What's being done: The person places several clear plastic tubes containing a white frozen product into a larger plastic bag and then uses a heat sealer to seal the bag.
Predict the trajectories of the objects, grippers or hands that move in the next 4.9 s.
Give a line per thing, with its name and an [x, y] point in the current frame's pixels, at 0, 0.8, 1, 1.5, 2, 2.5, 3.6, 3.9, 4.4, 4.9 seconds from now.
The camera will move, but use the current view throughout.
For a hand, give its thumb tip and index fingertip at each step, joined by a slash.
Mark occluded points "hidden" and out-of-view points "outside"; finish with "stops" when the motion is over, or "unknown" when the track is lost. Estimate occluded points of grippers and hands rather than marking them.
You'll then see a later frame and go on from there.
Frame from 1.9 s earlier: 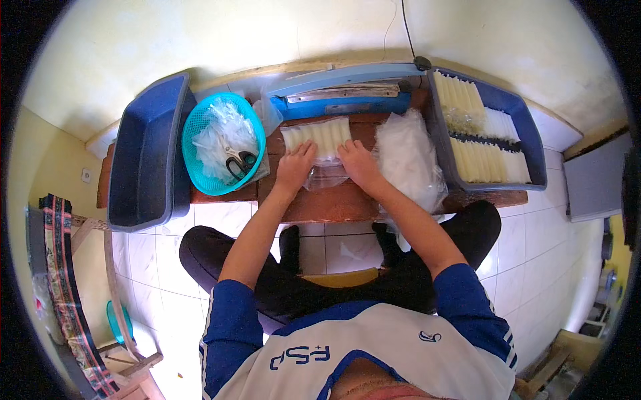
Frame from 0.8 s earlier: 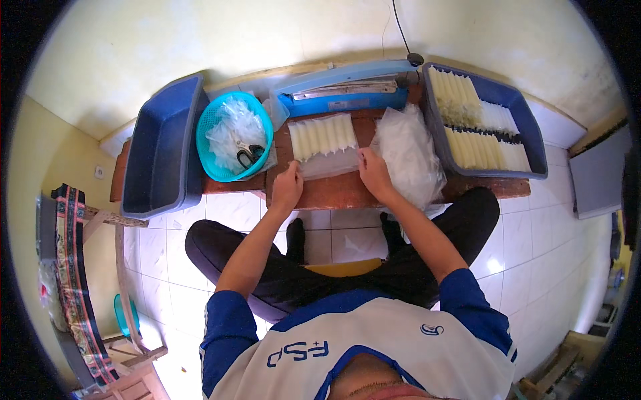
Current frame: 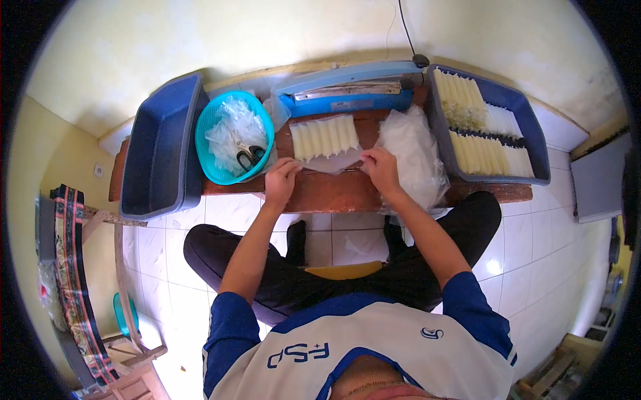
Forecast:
clear plastic bag of white ice tubes: [324, 140] [335, 142] [336, 143] [333, 144] [334, 143] [335, 161] [341, 175] stops
left hand: [297, 170]/[299, 165] [292, 138]/[295, 137] [294, 137]/[297, 136] [295, 135]/[297, 133] [291, 134]/[293, 131] [288, 141]/[290, 142] [320, 127]/[328, 132] [301, 123]/[308, 126] [309, 134]/[300, 131] [308, 135]/[307, 133]
right hand: [365, 158]/[365, 154] [380, 124]/[378, 123] [379, 124]/[377, 123] [372, 138]/[373, 122] [376, 124]/[371, 125] [380, 137]/[377, 140] [348, 127]/[343, 131] [362, 120]/[357, 123] [369, 125]/[373, 119] [370, 139]/[364, 133]

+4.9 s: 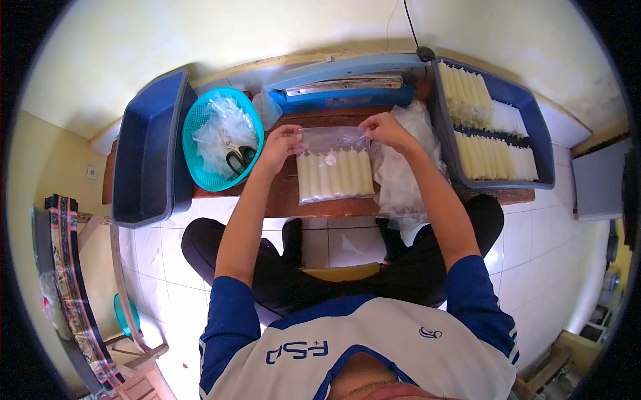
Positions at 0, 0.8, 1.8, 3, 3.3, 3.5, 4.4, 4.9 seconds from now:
clear plastic bag of white ice tubes: [335, 170] [334, 168] [333, 168] [343, 111] stops
left hand: [300, 133]/[299, 130] [305, 129]/[300, 124] [298, 134]/[298, 136] [306, 95]/[306, 91] [306, 96]/[306, 92] [306, 98]/[306, 94] [310, 107]/[311, 103] [308, 109]/[310, 107]
right hand: [367, 136]/[361, 129] [355, 133]/[357, 125] [359, 130]/[361, 128] [381, 91]/[382, 86] [375, 100]/[376, 92] stops

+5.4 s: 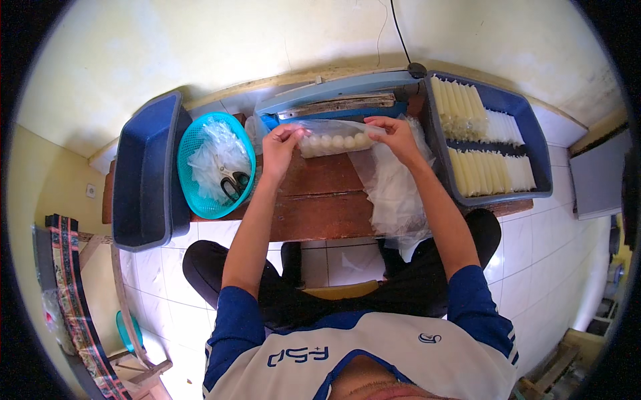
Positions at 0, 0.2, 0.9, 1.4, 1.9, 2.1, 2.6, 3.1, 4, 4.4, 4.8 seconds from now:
clear plastic bag of white ice tubes: [335, 141] [336, 137] [334, 136] [334, 136] [335, 136] [336, 132] [341, 138] [358, 141] [351, 130] stops
left hand: [301, 133]/[302, 130] [298, 127]/[300, 125] [299, 131]/[300, 122] [298, 130]/[298, 121] [299, 132]/[299, 127] [295, 126]/[295, 123] [292, 111]/[296, 110] [323, 112]/[326, 111] [311, 106]/[307, 106] [308, 105]/[303, 108] [307, 104]/[299, 111]
right hand: [369, 133]/[368, 127] [370, 121]/[368, 123] [372, 124]/[369, 118] [373, 121]/[370, 120] [372, 121]/[370, 121] [374, 117]/[372, 118] [384, 113]/[382, 115] [395, 120]/[394, 120] [381, 99]/[382, 99] stops

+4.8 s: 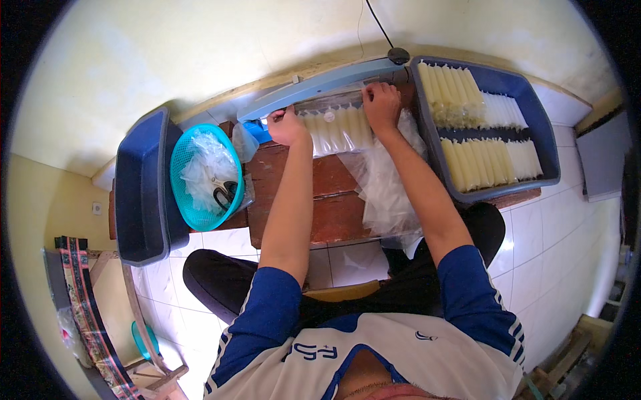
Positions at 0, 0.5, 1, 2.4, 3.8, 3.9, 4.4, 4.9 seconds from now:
left hand: [291, 105]/[284, 113] [292, 106]/[285, 114] [277, 108]/[273, 114] [320, 93]/[326, 93] [319, 93]/[325, 91] [322, 92]/[327, 90] [311, 97]/[322, 92] [305, 91]/[317, 90]
right hand: [365, 90]/[369, 89] [359, 101]/[353, 92] [359, 101]/[349, 89] [357, 101]/[355, 93] [348, 78]/[347, 81] [349, 77]/[350, 78] [348, 81]/[352, 79] [347, 80]/[346, 80]

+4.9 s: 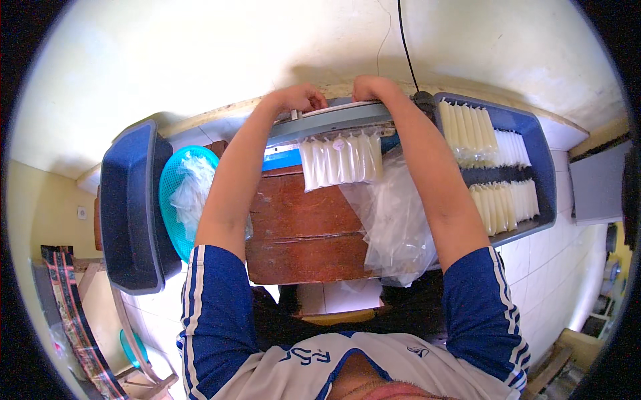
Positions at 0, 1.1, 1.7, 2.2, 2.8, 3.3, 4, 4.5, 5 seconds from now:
left hand: [312, 115]/[324, 114] [313, 114]/[328, 116] [315, 113]/[329, 117] [322, 114]/[327, 115] [315, 113]/[327, 117] [311, 113]/[327, 117] [314, 117]/[330, 114] [288, 145]/[284, 144] [325, 173]/[315, 165]
right hand: [356, 103]/[354, 102] [361, 104]/[354, 106] [358, 105]/[355, 103] [357, 94]/[358, 92] [398, 96]/[407, 97] stops

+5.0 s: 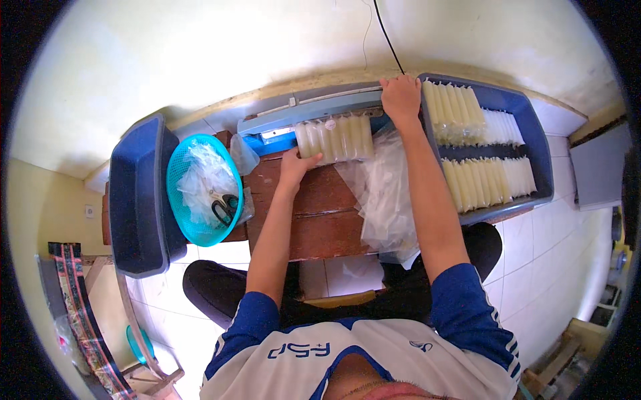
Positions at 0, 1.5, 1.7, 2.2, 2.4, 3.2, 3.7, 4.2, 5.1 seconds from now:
left hand: [319, 156]/[310, 149] [312, 155]/[326, 141] stops

